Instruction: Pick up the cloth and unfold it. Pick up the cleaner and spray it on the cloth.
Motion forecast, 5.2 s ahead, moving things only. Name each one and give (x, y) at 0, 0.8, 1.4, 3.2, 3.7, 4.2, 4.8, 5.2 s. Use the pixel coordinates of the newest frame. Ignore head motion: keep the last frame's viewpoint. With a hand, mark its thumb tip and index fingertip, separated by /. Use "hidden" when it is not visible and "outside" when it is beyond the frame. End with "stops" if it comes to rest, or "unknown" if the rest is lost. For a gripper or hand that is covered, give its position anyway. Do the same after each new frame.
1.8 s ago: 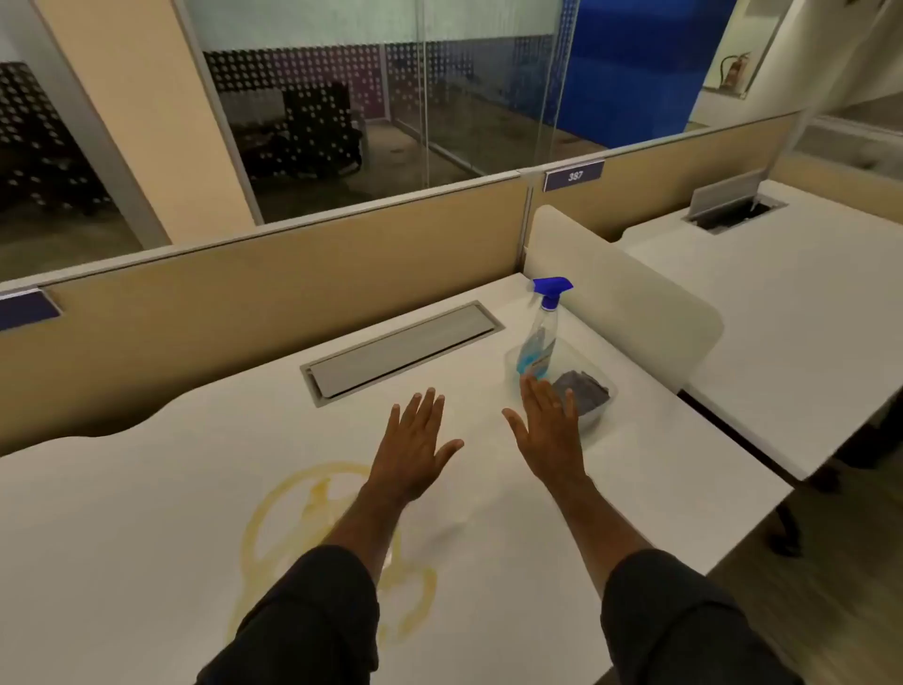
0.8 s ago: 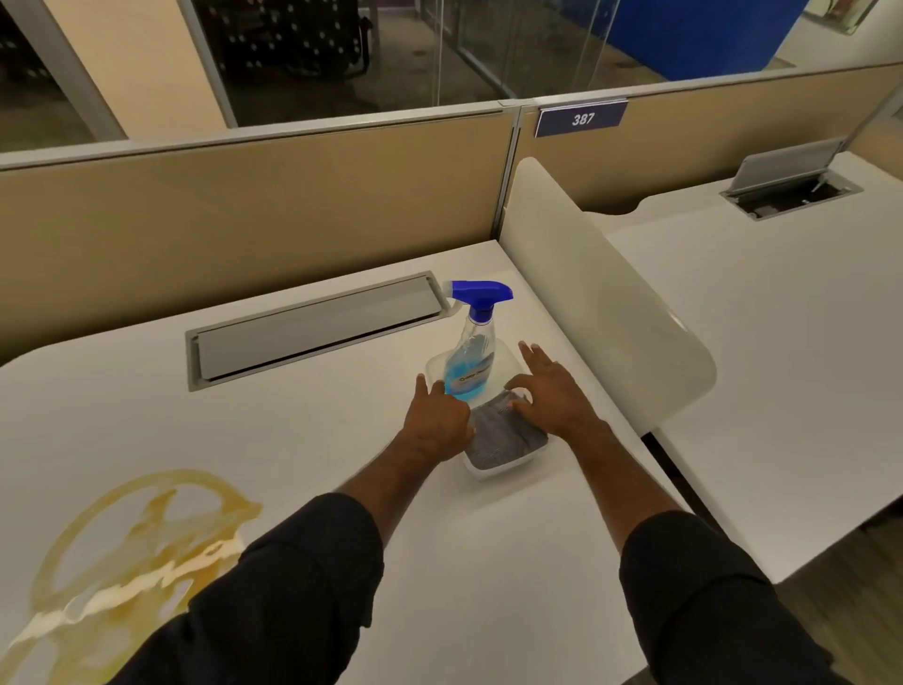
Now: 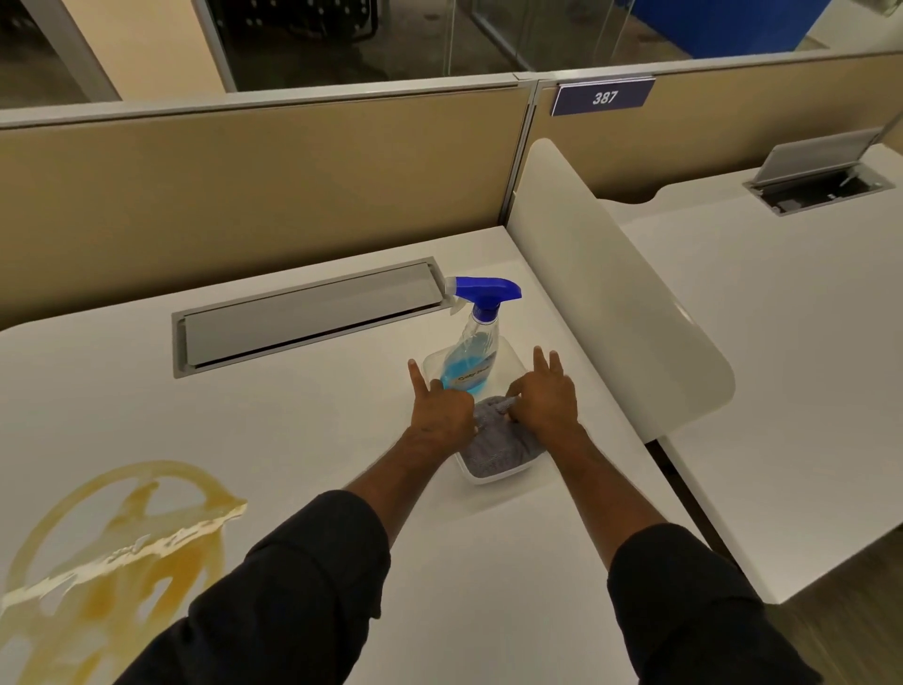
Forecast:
gray cloth: (498, 438) (509, 422) (434, 447) hidden outside (48, 560) outside outside
spray bottle with blue trigger head: (474, 345) (474, 345) (474, 345) (474, 345) (474, 345) (472, 346) (388, 332) outside
left hand: (478, 416)/(465, 394) (489, 400)/(474, 390) (419, 393)/(400, 349) unknown
right hand: (497, 402)/(511, 390) (543, 400)/(548, 382) (496, 410)/(504, 392) outside (473, 354)/(515, 324) (453, 315)/(459, 293) (347, 233)/(341, 205) outside

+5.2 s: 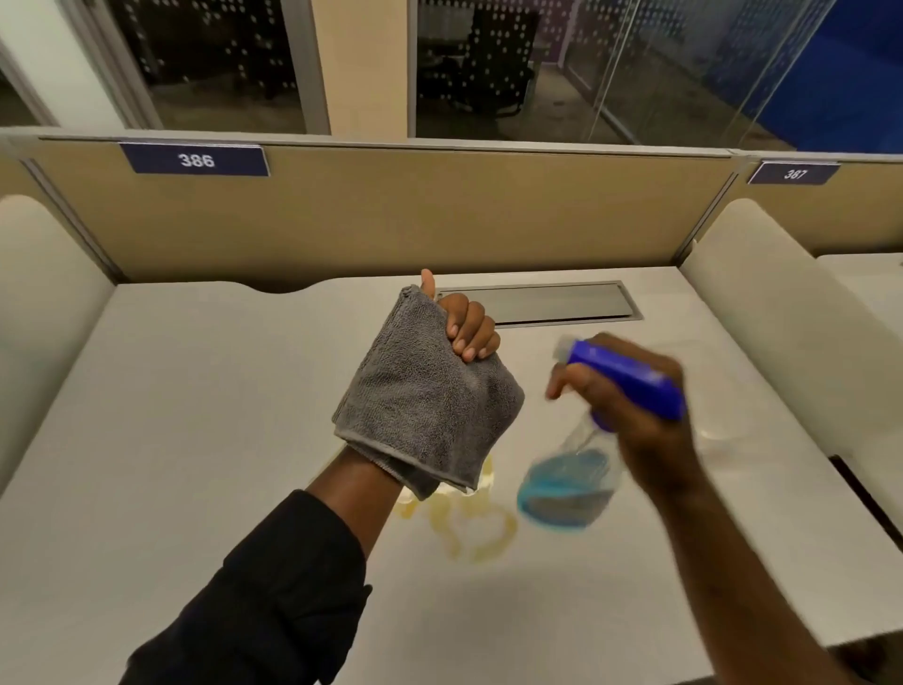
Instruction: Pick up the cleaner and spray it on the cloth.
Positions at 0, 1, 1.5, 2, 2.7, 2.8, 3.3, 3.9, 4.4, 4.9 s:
gray cloth: (426, 395) (359, 435) (359, 423) (356, 430) (346, 417) (348, 416) (379, 411) (440, 371) (487, 347) (496, 344)
spray bottle with blue trigger head: (591, 445) (517, 573) (539, 593) (469, 563) (511, 573) (525, 568) (547, 539) (607, 489) (650, 353) (622, 311)
left hand: (439, 272)/(460, 341) (390, 281)/(409, 371) (383, 274)/(403, 360) (385, 283)/(404, 368) (372, 271)/(388, 351) (373, 270)/(391, 352) (403, 273)/(418, 350) (463, 247)/(483, 312) (488, 246)/(513, 296) (483, 253)/(518, 295)
right hand: (569, 362)/(557, 389) (477, 493)/(482, 521) (492, 511)/(500, 542) (421, 497)/(436, 520) (478, 507)/(482, 530) (503, 500)/(500, 523) (521, 488)/(523, 499) (613, 432)/(598, 441) (672, 296)/(657, 307) (639, 253)/(634, 256)

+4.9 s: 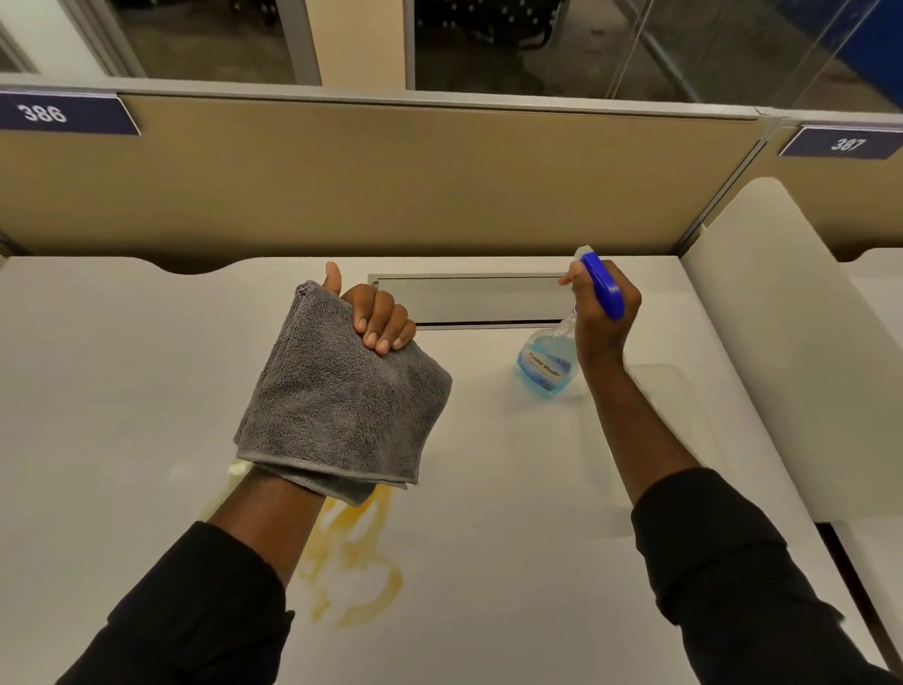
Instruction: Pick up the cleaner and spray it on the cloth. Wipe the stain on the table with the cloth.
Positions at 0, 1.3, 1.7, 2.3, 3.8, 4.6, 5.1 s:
gray cloth: (341, 395) (310, 443) (268, 535) (226, 595) (419, 477) (409, 510) (392, 538)
left hand: (346, 264)/(369, 333) (345, 306)/(366, 375) (265, 374)/(263, 443) (253, 535)/(269, 508) (165, 470)/(155, 428) stops
right hand: (582, 264)/(574, 268) (598, 390)/(586, 385) (238, 564)/(248, 540) (290, 520)/(279, 508) (404, 535)/(412, 481) (413, 475)/(420, 453) (352, 535)/(391, 487)

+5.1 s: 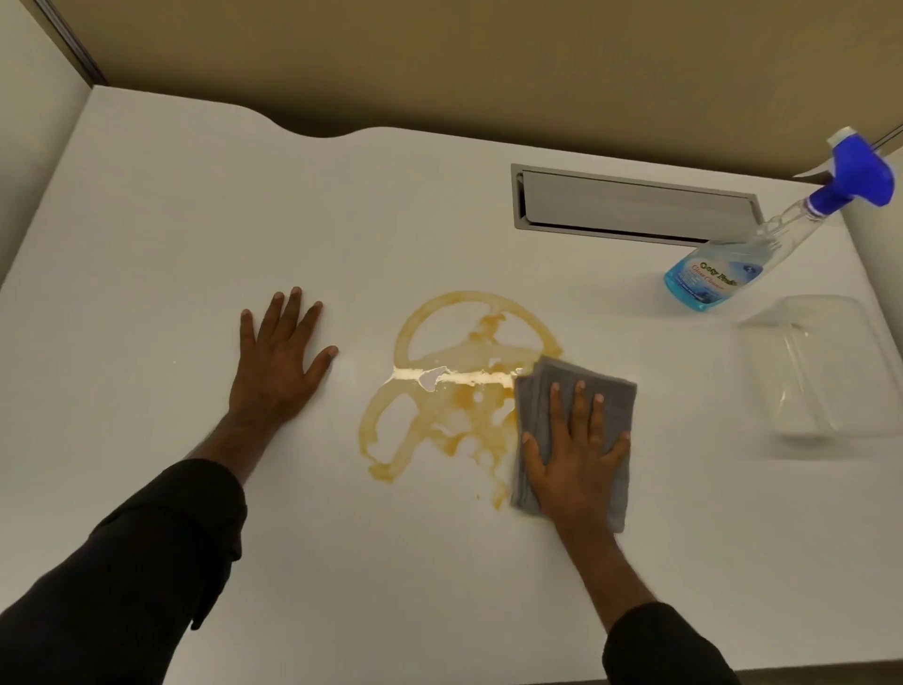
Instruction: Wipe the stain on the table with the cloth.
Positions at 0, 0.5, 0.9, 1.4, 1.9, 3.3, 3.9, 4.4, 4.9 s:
gray cloth: (574, 441) (578, 364) (587, 457) (509, 485) (475, 340) (485, 324) (420, 393) (515, 449) (457, 335)
right hand: (532, 435)/(565, 393) (545, 356)/(567, 316) (555, 466)/(563, 418) (479, 510)/(471, 452) (434, 351)/(440, 304) (451, 322)/(461, 278) (376, 400)/(380, 347) (480, 469)/(478, 409) (427, 336)/(434, 290)

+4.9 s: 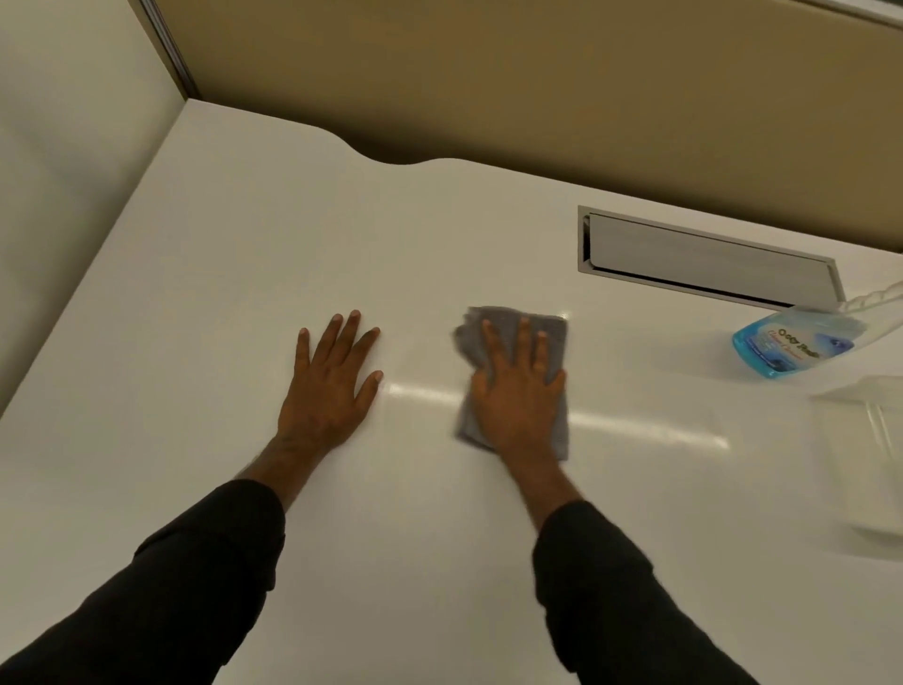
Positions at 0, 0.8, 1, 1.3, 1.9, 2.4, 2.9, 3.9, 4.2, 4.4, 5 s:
gray cloth: (514, 379) (525, 379) (589, 453) (489, 496) (466, 451) (585, 362) (526, 476) (498, 556) (612, 512) (652, 441) (533, 360)
right hand: (484, 377)/(494, 329) (493, 376)/(507, 327) (558, 450)/(569, 399) (443, 505)/(451, 437) (426, 475)/(417, 411) (548, 356)/(557, 315) (500, 504)/(477, 444) (467, 596)/(444, 518) (576, 529)/(570, 462) (618, 437)/(623, 387) (495, 357)/(500, 313)

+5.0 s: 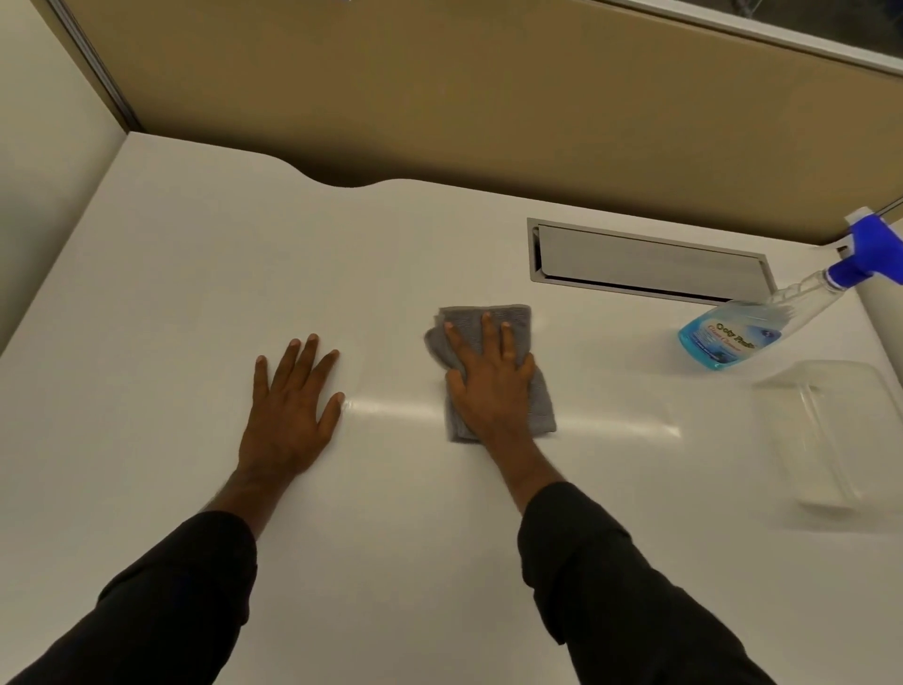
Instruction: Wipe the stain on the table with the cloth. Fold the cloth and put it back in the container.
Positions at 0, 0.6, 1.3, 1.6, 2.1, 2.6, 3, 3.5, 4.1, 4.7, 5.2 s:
gray cloth: (491, 370) (442, 515) (447, 542) (446, 544) (440, 530) (460, 541) (476, 552) (476, 534) (487, 524) (560, 656) outside
left hand: (335, 395)/(329, 352) (335, 396)/(327, 354) (332, 398)/(328, 354) (352, 424)/(362, 403) (425, 555)/(453, 575) (358, 435)/(431, 449) (451, 501)/(466, 469) (427, 479)/(419, 481) (424, 459)/(417, 456) (410, 460)/(429, 466) (392, 490)/(456, 458)
right hand: (453, 370)/(456, 327) (405, 544)/(388, 480) (484, 467)/(488, 442) (451, 465)/(472, 444) (459, 475)/(460, 466) (524, 598)/(527, 590) (569, 505)/(528, 501) (542, 492)/(532, 481) (566, 485)/(562, 456) (671, 504)/(701, 531) (715, 537)/(718, 601)

